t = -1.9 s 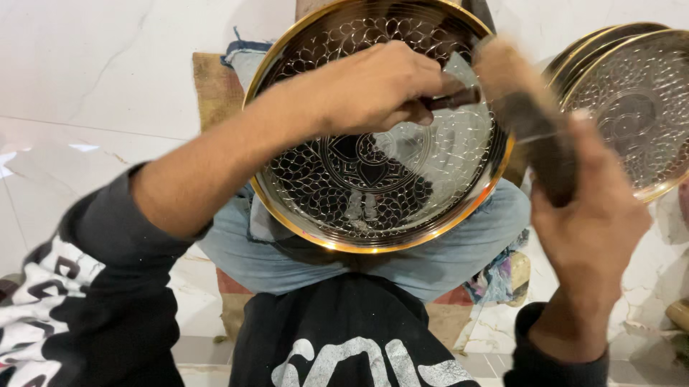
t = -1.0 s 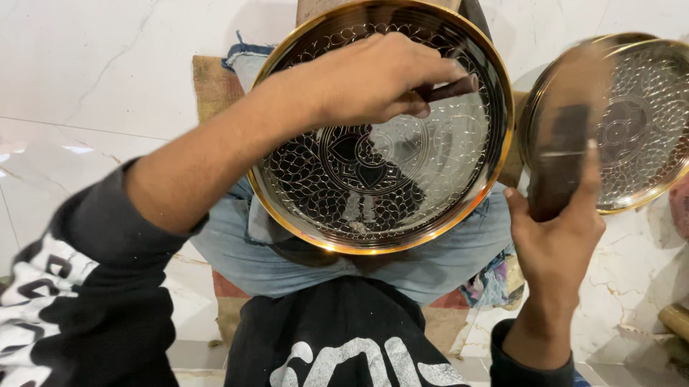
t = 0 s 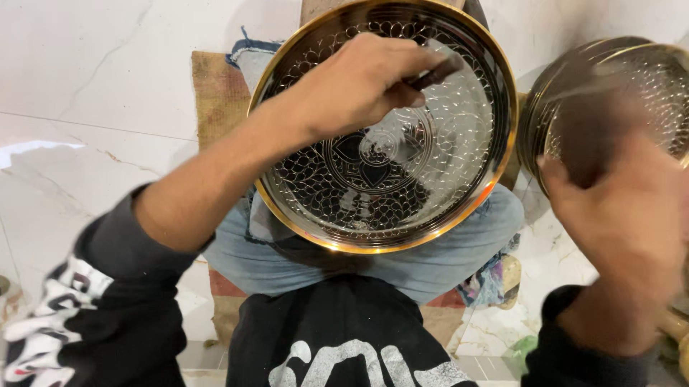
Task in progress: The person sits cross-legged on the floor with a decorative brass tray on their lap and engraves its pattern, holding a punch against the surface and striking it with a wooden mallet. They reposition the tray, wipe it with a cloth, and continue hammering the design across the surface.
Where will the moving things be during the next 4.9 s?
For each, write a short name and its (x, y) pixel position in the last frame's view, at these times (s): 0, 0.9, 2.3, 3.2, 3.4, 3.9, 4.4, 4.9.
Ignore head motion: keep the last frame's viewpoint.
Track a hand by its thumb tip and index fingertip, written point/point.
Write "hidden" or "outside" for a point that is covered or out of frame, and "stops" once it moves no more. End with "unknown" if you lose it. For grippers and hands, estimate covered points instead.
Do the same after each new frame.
metal engraving punch: (436, 74) (339, 91) (318, 59) (355, 91) (390, 75) (459, 89) (443, 121) (365, 90)
flat wooden mallet: (587, 95) (450, 28) (570, 106) (426, 63) (498, 71) (549, 182) (574, 181) (538, 70)
left hand: (421, 100)/(450, 60) (371, 93)/(351, 83) (379, 71)/(357, 46) (380, 101)/(366, 90) (405, 103)/(403, 66) (435, 122)/(474, 85) (412, 138)/(455, 115) (387, 102)/(375, 67)
right hand: (558, 170)/(616, 114) (492, 25)/outside (532, 176)/(613, 113) (531, 106)/(473, 24) (552, 132)/(554, 29) (488, 223)/(560, 192) (500, 207)/(575, 183) (540, 133)/(539, 45)

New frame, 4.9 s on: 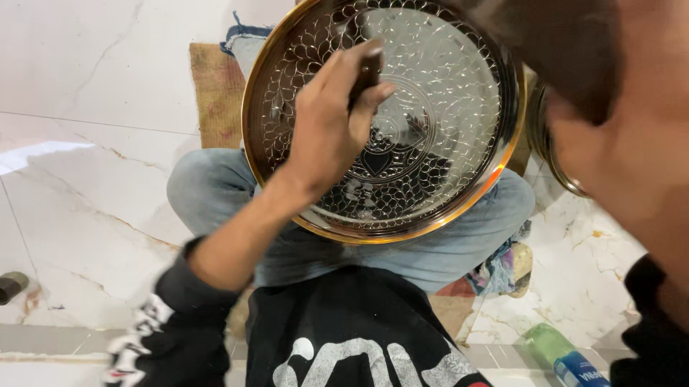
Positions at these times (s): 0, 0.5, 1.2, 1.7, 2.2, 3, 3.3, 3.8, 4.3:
metal engraving punch: (367, 75) (446, 69) (427, 63) (345, 73) (372, 45) (396, 85) (413, 88) (438, 133) (437, 105)
flat wooden mallet: (549, 45) (617, 91) (607, 70) (604, 40) (514, 75) (627, 132) (510, 108) (547, 187) (547, 161)
left hand: (390, 87)/(377, 51) (433, 100)/(463, 48) (418, 87)/(443, 46) (377, 81)/(355, 63) (395, 51)/(380, 16) (400, 113)/(400, 65) (404, 113)/(420, 71) (417, 149)/(463, 130) (416, 130)/(461, 96)
right hand: (551, 113)/(550, 17) (526, 156)/(640, 94) (564, 136)/(615, 65) (537, 64)/outside (576, 151)/(602, 60) (562, 144)/(593, 119) (543, 162)/(571, 100) (487, 213)/(567, 192) (495, 208)/(577, 190)

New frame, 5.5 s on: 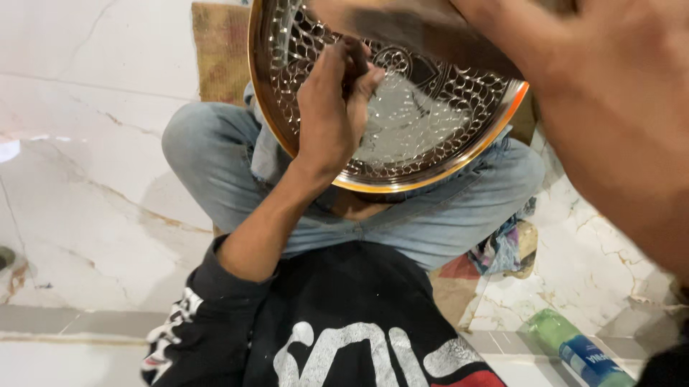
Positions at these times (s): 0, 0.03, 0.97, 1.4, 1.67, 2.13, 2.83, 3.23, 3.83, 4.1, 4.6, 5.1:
metal engraving punch: (354, 59) (351, 59) (395, 41) (354, 81) (343, 115) (349, 70) (425, 49) (441, 70) (410, 43) (418, 52) (404, 56) (347, 84)
flat wooden mallet: (420, 30) (396, 27) (636, 26) (412, 44) (324, 63) (495, 23) (603, 62) (527, 92) (572, 148) (538, 82) (522, 58) (398, 48)
left hand: (377, 69)/(361, 44) (376, 70)/(358, 48) (407, 61)/(404, 19) (381, 78)/(359, 47) (372, 84)/(346, 65) (380, 71)/(359, 53) (433, 74)/(449, 36) (430, 92)/(455, 57) (410, 79)/(415, 25) (411, 84)/(432, 36) (405, 82)/(412, 39) (377, 80)/(355, 64)
right hand: (511, 49)/outside (518, 55)/outside (572, 63)/(598, 14) (493, 82)/(460, 12) (530, 64)/outside (491, 43)/outside (569, 100)/(596, 22) (553, 152)/(597, 93) (493, 182)/(586, 155) (546, 163)/(581, 121) (564, 112)/(590, 65) (520, 71)/outside

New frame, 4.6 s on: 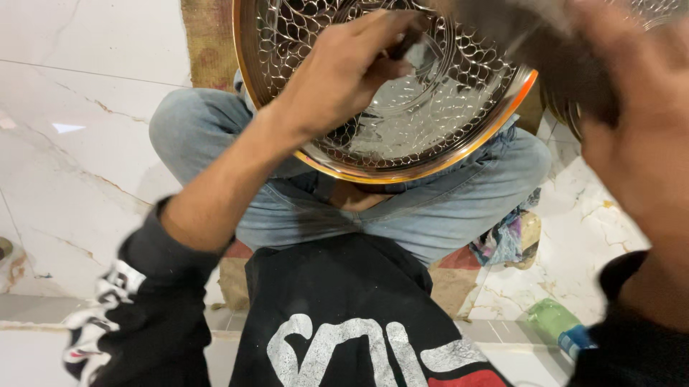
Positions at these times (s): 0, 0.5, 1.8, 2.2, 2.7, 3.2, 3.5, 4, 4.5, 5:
metal engraving punch: (406, 40) (346, 70) (400, 45) (438, 57) (426, 57) (402, 30) (363, 48) (373, 53) (414, 14) (425, 39)
flat wooden mallet: (533, 41) (399, 31) (529, 46) (578, 95) (531, 103) (637, 103) (471, 37) (483, 47) (574, 112) (570, 65)
left hand: (407, 68)/(415, 20) (378, 65)/(354, 49) (410, 69)/(416, 23) (417, 82)/(448, 47) (414, 69)/(444, 37) (401, 60)/(404, 10) (388, 59)/(369, 21) (396, 59)/(385, 14) (423, 49)/(422, 14) (410, 68)/(441, 24)
right hand: (575, 99)/(606, 49) (531, 56)/outside (570, 95)/(605, 54) (545, 150)/(607, 79) (525, 161)/(589, 111) (583, 108)/(614, 96) (551, 100)/(570, 60) (546, 110)/(590, 36) (507, 168)/(608, 115) (575, 131)/(633, 81)

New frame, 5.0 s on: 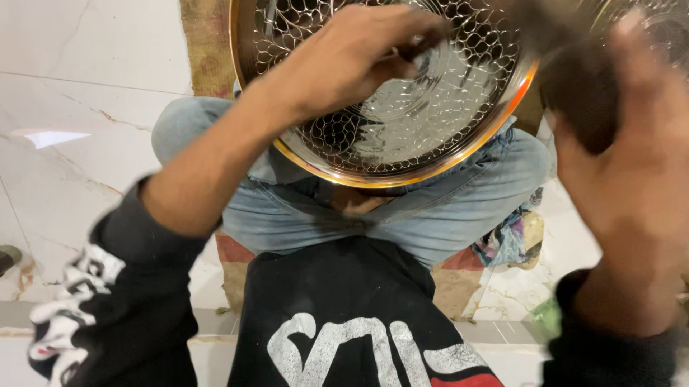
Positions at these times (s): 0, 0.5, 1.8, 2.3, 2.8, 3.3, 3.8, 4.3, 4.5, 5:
metal engraving punch: (422, 42) (340, 86) hidden (175, 151) (220, 43) (186, 56) (398, 29) (409, 34) (431, 40) (457, 92)
flat wooden mallet: (568, 65) (409, 52) (602, 130) outside (513, 108) (555, 152) (554, 97) (649, 41) (600, 57) (580, 183)
left hand: (408, 72)/(437, 27) (363, 71)/(345, 54) outside (199, 144)/(177, 132) (247, 64)/(230, 38) (238, 56)/(210, 37) (409, 59)/outside (412, 66)/(429, 7) (421, 73)/(452, 23) (424, 106)/(470, 86)
right hand: (575, 130)/(632, 80) (510, 59)/outside (510, 175)/(600, 145) (524, 36)/outside (452, 137)/(513, 101) (486, 152)/(533, 143) (493, 159)/(569, 123) (582, 86)/(619, 51) (567, 108)/(623, 68) (500, 178)/(574, 151)

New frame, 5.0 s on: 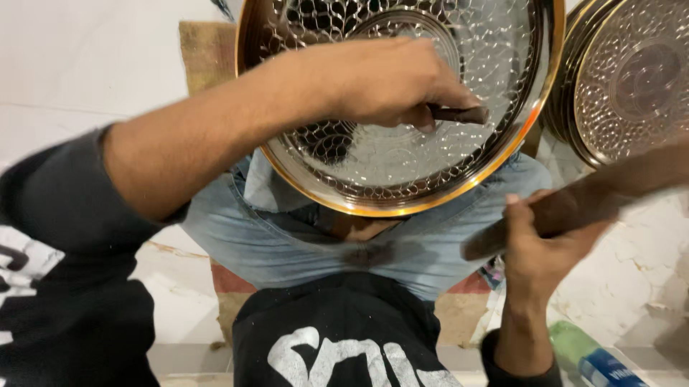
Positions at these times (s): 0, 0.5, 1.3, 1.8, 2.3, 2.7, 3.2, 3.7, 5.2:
metal engraving punch: (459, 114) (451, 80) (363, 67) (335, 90) (395, 49) (370, 64) (342, 130) (344, 82) (458, 72)
flat wooden mallet: (587, 202) (578, 161) (497, 35) (427, 46) (645, 35) (577, 38) (313, 79) (589, 42) (548, 209)
left hand: (426, 128)/(471, 108) (425, 105)/(479, 67) (394, 82)/(380, 39) (372, 92)/(349, 80) (407, 72)/(413, 12) (394, 80)/(377, 44) (369, 102)/(345, 86) (379, 83)/(355, 69) (434, 99)/(466, 80)
right hand: (504, 198)/(578, 170) (512, 195)/(598, 170) (567, 87)/(549, 23) (477, 92)/(436, 13) (584, 77)/(599, 47) (577, 53)/(581, 40) (514, 88)/(504, 60) (531, 57)/(518, 33) (483, 227)/(555, 215)

